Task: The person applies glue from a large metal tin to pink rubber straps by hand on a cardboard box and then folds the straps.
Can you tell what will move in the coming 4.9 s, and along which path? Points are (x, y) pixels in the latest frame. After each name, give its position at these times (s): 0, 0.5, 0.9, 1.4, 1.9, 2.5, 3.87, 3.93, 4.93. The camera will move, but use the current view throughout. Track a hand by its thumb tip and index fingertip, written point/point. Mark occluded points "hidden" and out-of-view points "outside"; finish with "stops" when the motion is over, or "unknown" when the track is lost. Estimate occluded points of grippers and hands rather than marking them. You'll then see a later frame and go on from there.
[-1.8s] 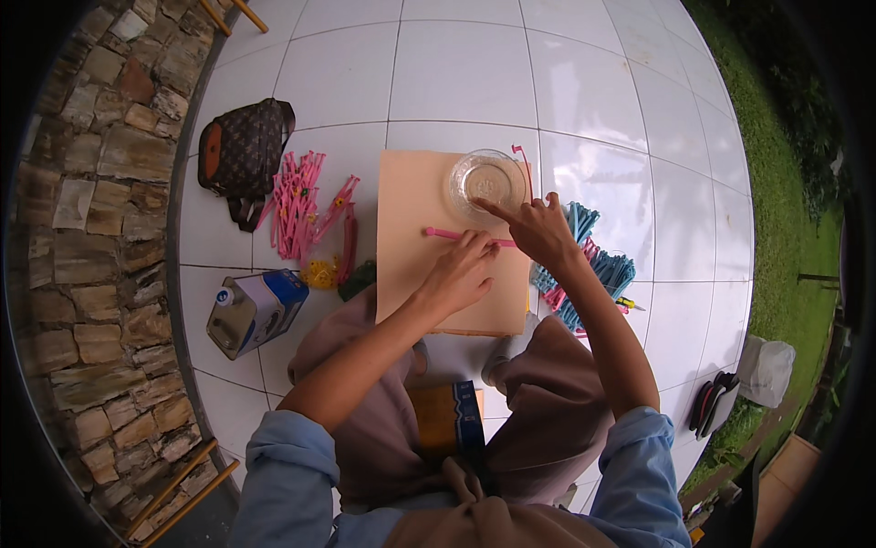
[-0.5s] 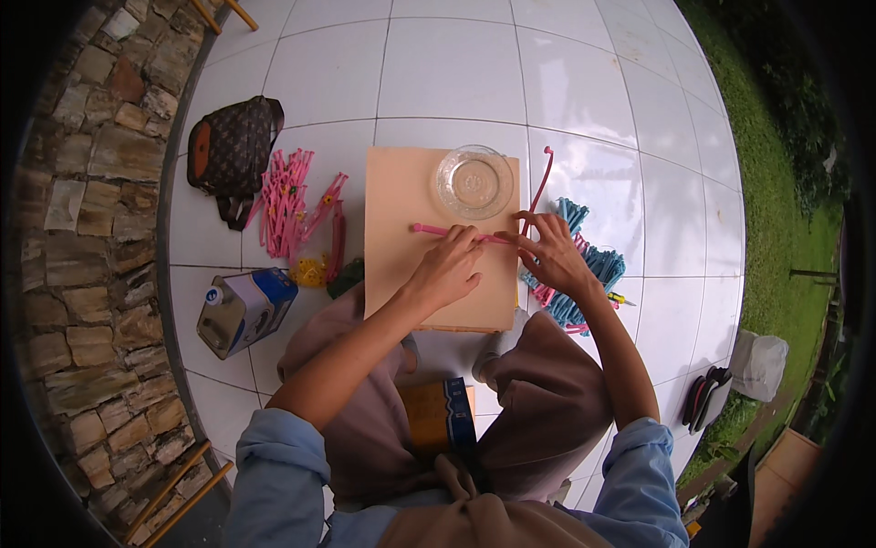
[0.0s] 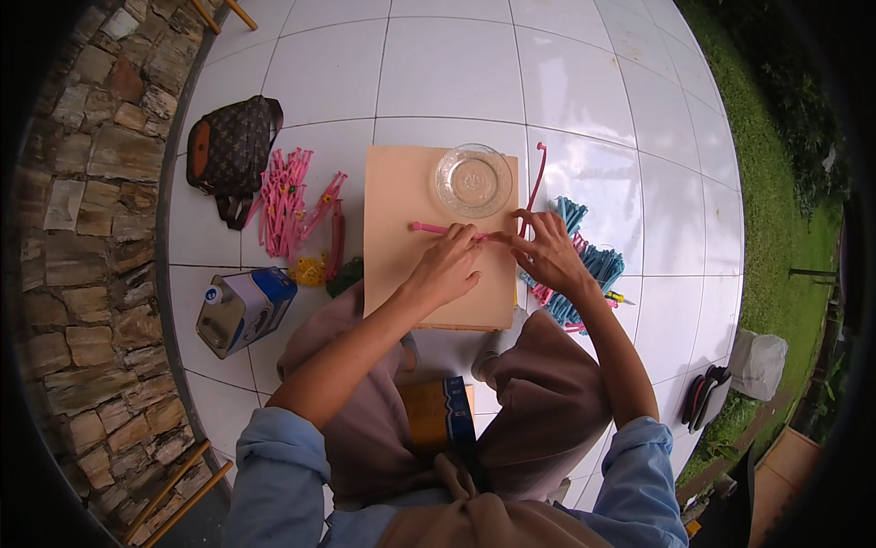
pink rubber sandal strap: (515, 237) (518, 238) (565, 275) (632, 414) (654, 509) outside (592, 336) (590, 338) (587, 300)
left hand: (475, 273)/(480, 243) (476, 271)/(484, 242) (459, 279)/(460, 279) (643, 424)/(651, 445) (561, 471)/(564, 460) outside/(605, 530) (580, 324)/(584, 316) (572, 322)/(577, 315) (540, 279)/(564, 262)
right hand: (519, 249)/(498, 234) (520, 227)/(537, 196) (572, 262)/(628, 204) (785, 311)/(829, 164) unknown

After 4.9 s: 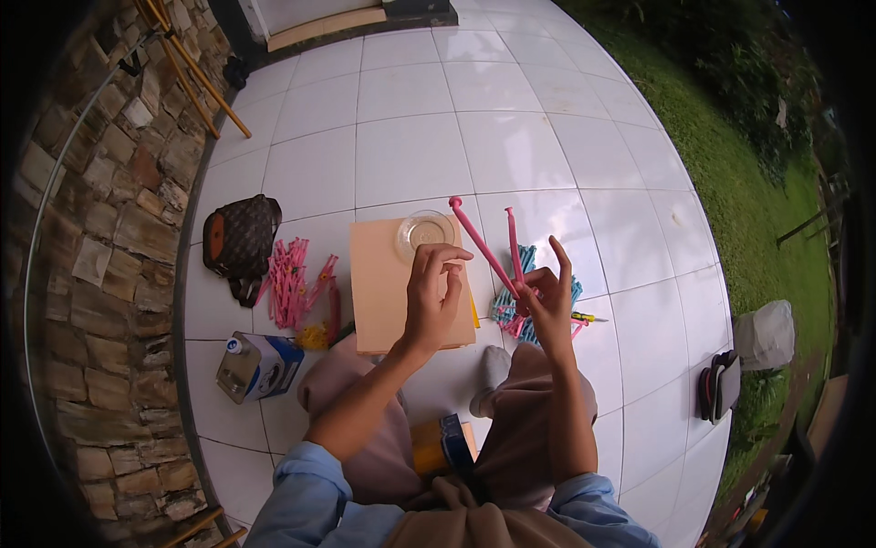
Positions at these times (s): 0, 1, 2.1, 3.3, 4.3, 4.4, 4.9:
pink rubber sandal strap: (517, 292) (498, 294) (470, 270) stops
left hand: (466, 275)/(475, 256) (465, 279)/(462, 278) (426, 283)/(433, 273) (420, 289)/(436, 275) stops
right hand: (518, 284)/(547, 242) (493, 295)/(499, 251) (473, 269)/(485, 245) (471, 268)/(478, 243) (475, 278)/(480, 255) (474, 279)/(479, 258) (475, 281)/(471, 267)

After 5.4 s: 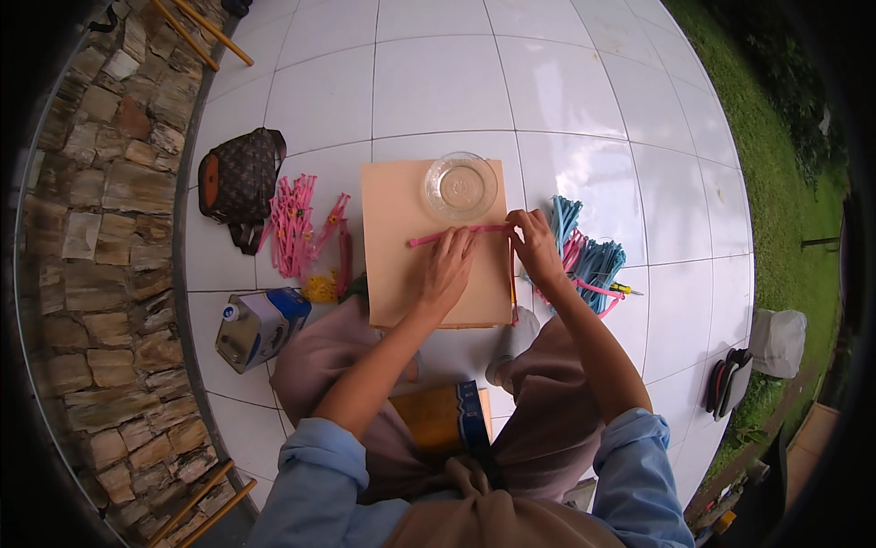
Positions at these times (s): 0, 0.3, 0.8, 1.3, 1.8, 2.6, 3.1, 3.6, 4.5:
pink rubber sandal strap: (508, 229) (502, 227) (488, 233) (484, 241) (506, 232) (508, 235) (507, 233) (506, 232) (523, 246)
right hand: (512, 231)/(511, 219) (514, 239)/(501, 224) (496, 213)/(468, 177) (491, 217)/(465, 183) (492, 244)/(494, 203) (501, 253)/(486, 228) (501, 251)/(489, 231) (504, 249)/(489, 226) (536, 247)/(540, 229)

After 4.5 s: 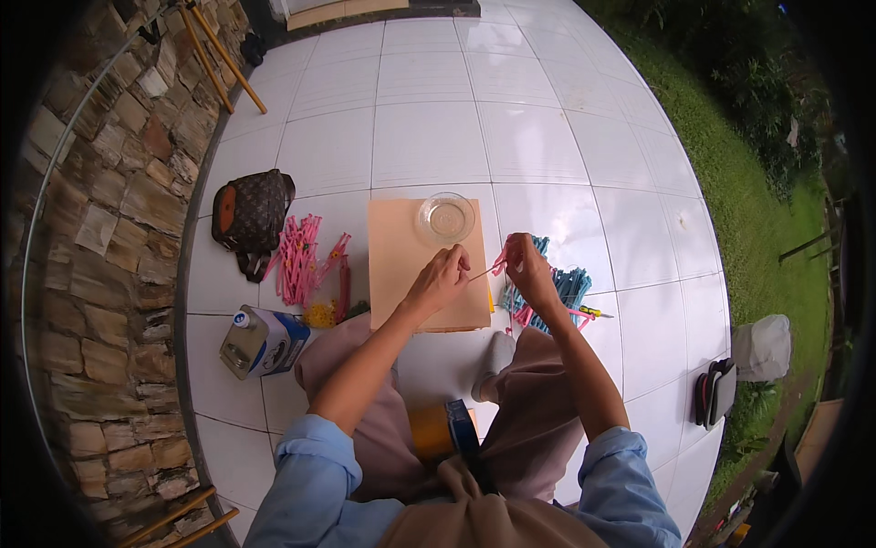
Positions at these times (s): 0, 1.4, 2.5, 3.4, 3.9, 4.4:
pink rubber sandal strap: (498, 264) (352, 282) (341, 286) hidden hidden hidden
pink rubber sandal strap: hidden hidden hidden (533, 297) (584, 251) (616, 189)
left hand: (457, 270)/(461, 262) (339, 281)/(347, 282) (479, 265)/(482, 261) (528, 313)/(527, 303) (556, 281)/(553, 276) (580, 246)/(574, 128)
right hand: (508, 264)/(510, 247) (345, 297)/(368, 276) (526, 269)/(524, 267) (535, 297)/(553, 287) (589, 259)/(605, 245) (636, 212)/(663, 144)

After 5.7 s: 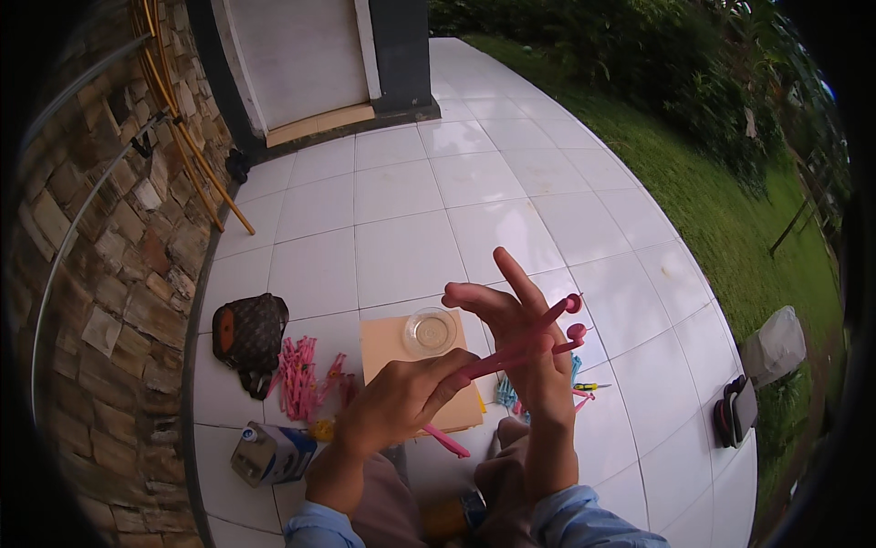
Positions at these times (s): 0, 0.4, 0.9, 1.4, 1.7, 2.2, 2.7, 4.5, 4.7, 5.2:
pink rubber sandal strap: (479, 367) (506, 374) (517, 370) (449, 318) (418, 333) (473, 341) (490, 367) (478, 370) stops
left hand: (467, 381)/(469, 358) (489, 385)/(488, 381) (491, 378)/(496, 411) (432, 335)/(444, 335) (421, 315)/(413, 313) (401, 308)/(391, 305) (441, 366)/(431, 368) (431, 371)/(417, 375) stops
right hand: (552, 335)/(500, 251) (535, 359)/(519, 268) (543, 326)/(515, 275) (455, 327)/(433, 307) (435, 347)/(456, 288) (476, 329)/(520, 259) (493, 371)/(509, 319) (476, 366)/(474, 343) (477, 374)/(476, 337) (480, 367)/(480, 325)

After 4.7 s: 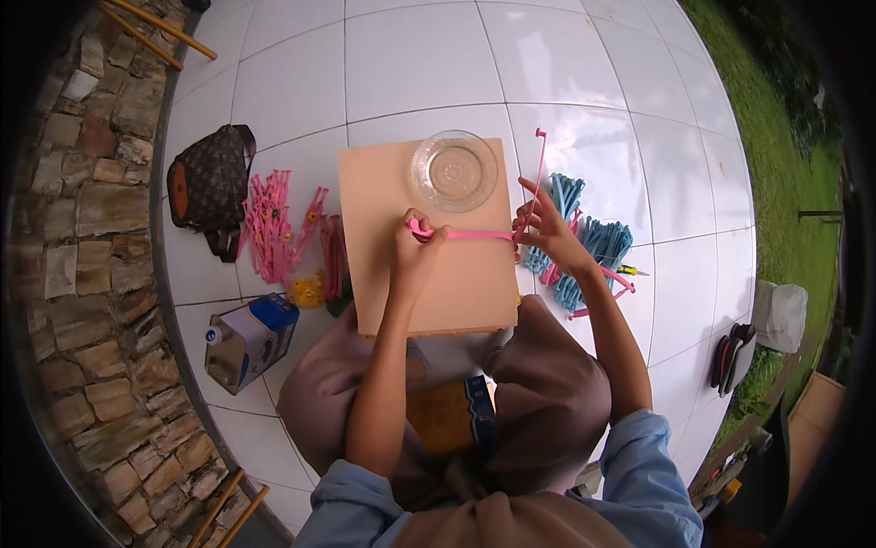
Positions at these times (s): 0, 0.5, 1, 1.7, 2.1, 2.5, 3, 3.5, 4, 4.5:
left hand: (447, 228)/(425, 232) (449, 228)/(426, 233) (446, 229)/(428, 236) (448, 231)/(432, 231) (449, 230)/(432, 231) (448, 229)/(433, 233) (452, 228)/(436, 228) (463, 243)/(479, 231) (462, 247)/(481, 231) (453, 247)/(488, 227)
right hand: (514, 239)/(518, 182) (519, 229)/(525, 165) (515, 230)/(522, 164) (513, 227)/(520, 157) (514, 228)/(527, 164) (515, 226)/(525, 163) (514, 226)/(523, 166) (511, 226)/(524, 163) (519, 217)/(515, 182) (514, 215)/(525, 170)

